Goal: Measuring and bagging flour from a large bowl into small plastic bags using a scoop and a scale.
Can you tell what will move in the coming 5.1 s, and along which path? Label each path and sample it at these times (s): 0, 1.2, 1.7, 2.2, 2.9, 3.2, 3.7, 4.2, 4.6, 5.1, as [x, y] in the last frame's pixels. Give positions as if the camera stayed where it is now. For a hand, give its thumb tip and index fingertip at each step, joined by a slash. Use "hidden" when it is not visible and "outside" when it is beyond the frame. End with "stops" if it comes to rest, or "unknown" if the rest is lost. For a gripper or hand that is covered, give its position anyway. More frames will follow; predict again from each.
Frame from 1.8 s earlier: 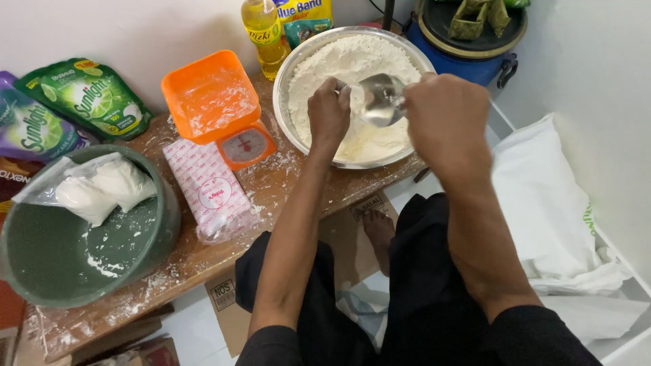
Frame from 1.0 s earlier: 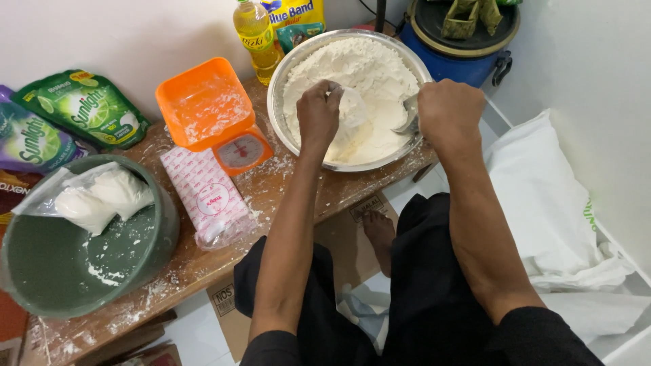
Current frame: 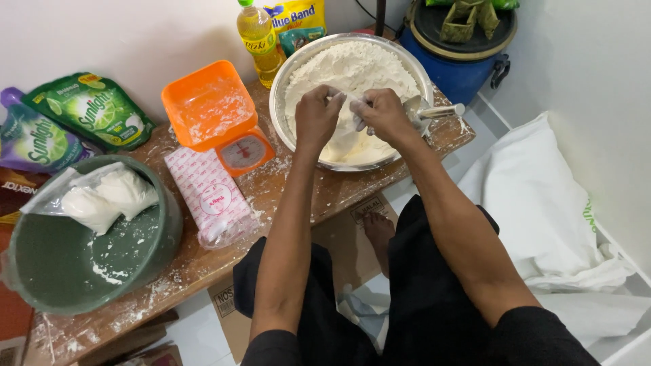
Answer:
small clear plastic bag of flour: [345, 126] [280, 81] [188, 83] [189, 90] stops
left hand: [342, 97]/[340, 98] [222, 68]/[228, 56] [102, 86]/[98, 67] [122, 91]/[125, 85] [96, 100]/[116, 101] [100, 126]/[118, 126] [114, 194]/[131, 197] [138, 218]/[147, 215] [140, 219]/[149, 214] [141, 218]/[152, 214]
right hand: [353, 104]/[356, 115] [272, 62]/[273, 68] [146, 57]/[155, 68] [157, 68]/[165, 75] [167, 64]/[192, 83] [194, 81]/[211, 95] [251, 133]/[259, 146] [280, 125]/[285, 137] [280, 129]/[285, 141] [266, 134]/[272, 148]

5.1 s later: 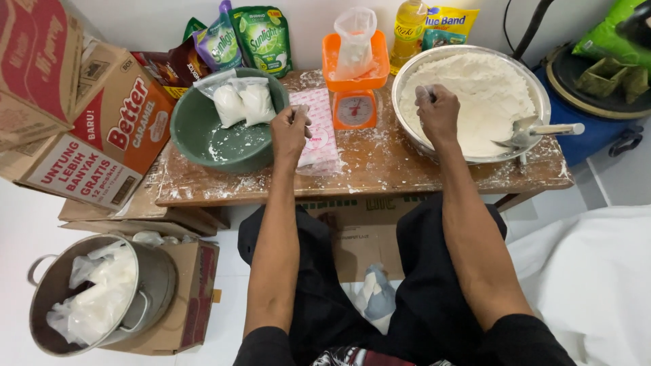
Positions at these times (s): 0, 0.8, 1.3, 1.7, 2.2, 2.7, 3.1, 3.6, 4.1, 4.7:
small clear plastic bag of flour: [354, 44] [354, 44] [354, 44] [360, 33] [361, 34] [377, 23] [422, 48] [455, 98] [465, 108] [464, 109]
left hand: [302, 108]/[308, 110] [328, 32]/[330, 37] [332, 6]/[326, 8] [347, 1]/[347, 5] outside/[350, 2] outside [425, 3]/[420, 13] [473, 53]/[468, 55] [486, 67]/[482, 74] [481, 69]/[477, 74]
right hand: [419, 88]/[417, 102] [395, 41]/[396, 56] outside/[383, 2] [371, 1]/[377, 19] [376, 3]/[374, 15] outside [460, 7]/[452, 5] [487, 59]/[484, 71] [502, 85]/[512, 93] [568, 113]/[567, 123]

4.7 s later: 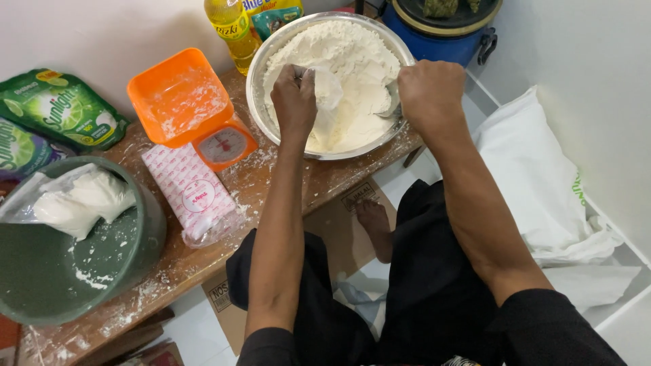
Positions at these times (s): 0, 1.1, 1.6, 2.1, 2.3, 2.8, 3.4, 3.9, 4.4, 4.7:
metal scoop: [395, 100] [352, 114] [358, 105] [382, 83] [371, 85] [340, 98] [398, 98] [383, 104] [369, 105] [369, 105]
small clear plastic bag of flour: [325, 102] [318, 105] [317, 105] [325, 105] [325, 105] [328, 109] [327, 106] [329, 104] [330, 108] [323, 116]
right hand: [413, 82]/[418, 92] [369, 117]/[375, 117] [379, 115]/[388, 112] [410, 97]/[420, 82] [402, 99]/[411, 83] [375, 98]/[379, 100] [450, 103]/[448, 109] [416, 93]/[418, 98] [348, 80]/[358, 68] [329, 93]/[338, 107]

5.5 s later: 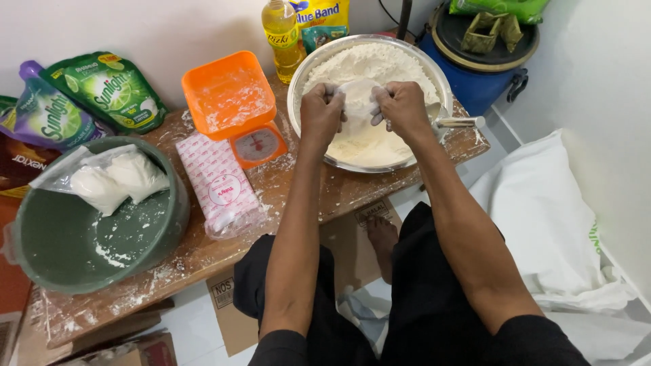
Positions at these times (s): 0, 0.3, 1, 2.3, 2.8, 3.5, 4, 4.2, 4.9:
small clear plastic bag of flour: [357, 110] [353, 100] [301, 75] [211, 79] stops
left hand: [340, 94]/[341, 95] [331, 82]/[335, 83] [259, 57]/[266, 61] [130, 58]/[156, 81] [93, 115]/[125, 115] [166, 186]/[184, 182] [161, 197]/[179, 192] [158, 189]/[179, 184] [145, 78]/[153, 89]
right hand: [378, 93]/[374, 106] [374, 84]/[371, 100] [312, 57]/[311, 74] [180, 50]/[216, 79] [226, 64]/[235, 88] [284, 131]/[294, 135] [294, 128]/[303, 132] [287, 131]/[295, 134] [227, 73]/[239, 87]

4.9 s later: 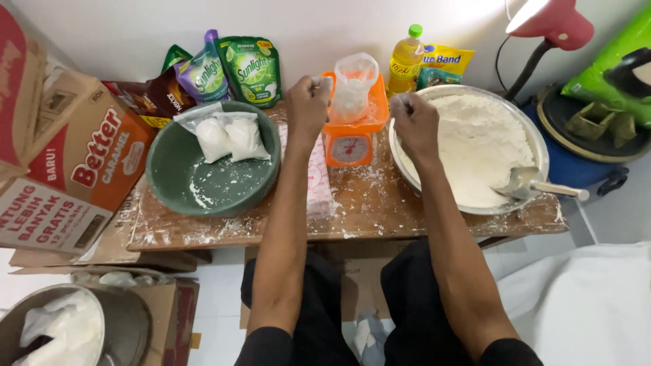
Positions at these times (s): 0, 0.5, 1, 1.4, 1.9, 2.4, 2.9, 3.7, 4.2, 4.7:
metal scoop: [525, 183] [525, 183] [525, 183] [525, 183] [525, 183] [525, 183] [525, 183] [522, 193] [508, 183] [472, 186]
small clear plastic bag of flour: [352, 88] [354, 87] [357, 87] [361, 78] [405, 88] [448, 138] [452, 162] [453, 161] [453, 162] [446, 160]
left hand: [328, 81]/[327, 90] [346, 62]/[334, 64] [344, 59]/[345, 69] [348, 53]/[350, 55] [402, 60]/[400, 67] [465, 107]/[447, 112] [479, 130]/[473, 138] [482, 134]/[477, 145] [481, 135]/[475, 146] [468, 130]/[465, 137]
right hand: [393, 98]/[394, 111] [378, 53]/[376, 85] [370, 64]/[371, 91] [379, 60]/[381, 80] [432, 64]/[427, 85] [482, 109]/[479, 129] [488, 136]/[490, 154] [582, 190]/[580, 195] [560, 194]/[572, 213] [516, 197]/[517, 203]

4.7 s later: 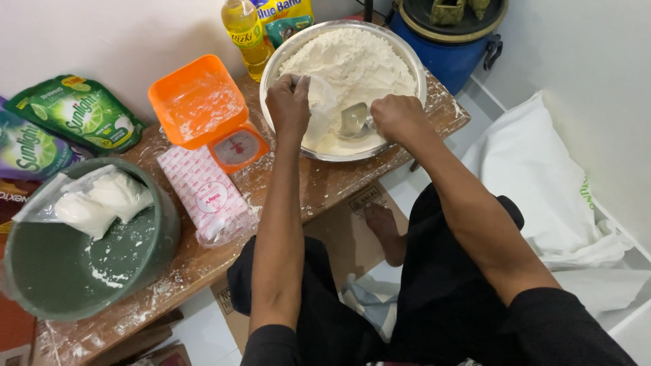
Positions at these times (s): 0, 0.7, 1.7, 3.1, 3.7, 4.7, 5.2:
metal scoop: [358, 120] [348, 120] [395, 90] [365, 99] [418, 95] [412, 99] [412, 99]
small clear plastic bag of flour: [318, 110] [318, 109] [334, 109] [341, 110] [338, 106] [338, 115] [338, 108]
left hand: [303, 79]/[306, 87] [303, 78]/[306, 86] [320, 82]/[322, 90] [334, 84]/[335, 89] [323, 77]/[326, 83] [334, 86]/[336, 88] [323, 99]/[319, 99]
right hand: [381, 120]/[386, 124] [369, 120]/[373, 124] [420, 101]/[429, 104] [392, 101]/[390, 102] [465, 92]/[457, 107] [344, 100]/[351, 98] [345, 82]/[349, 95]

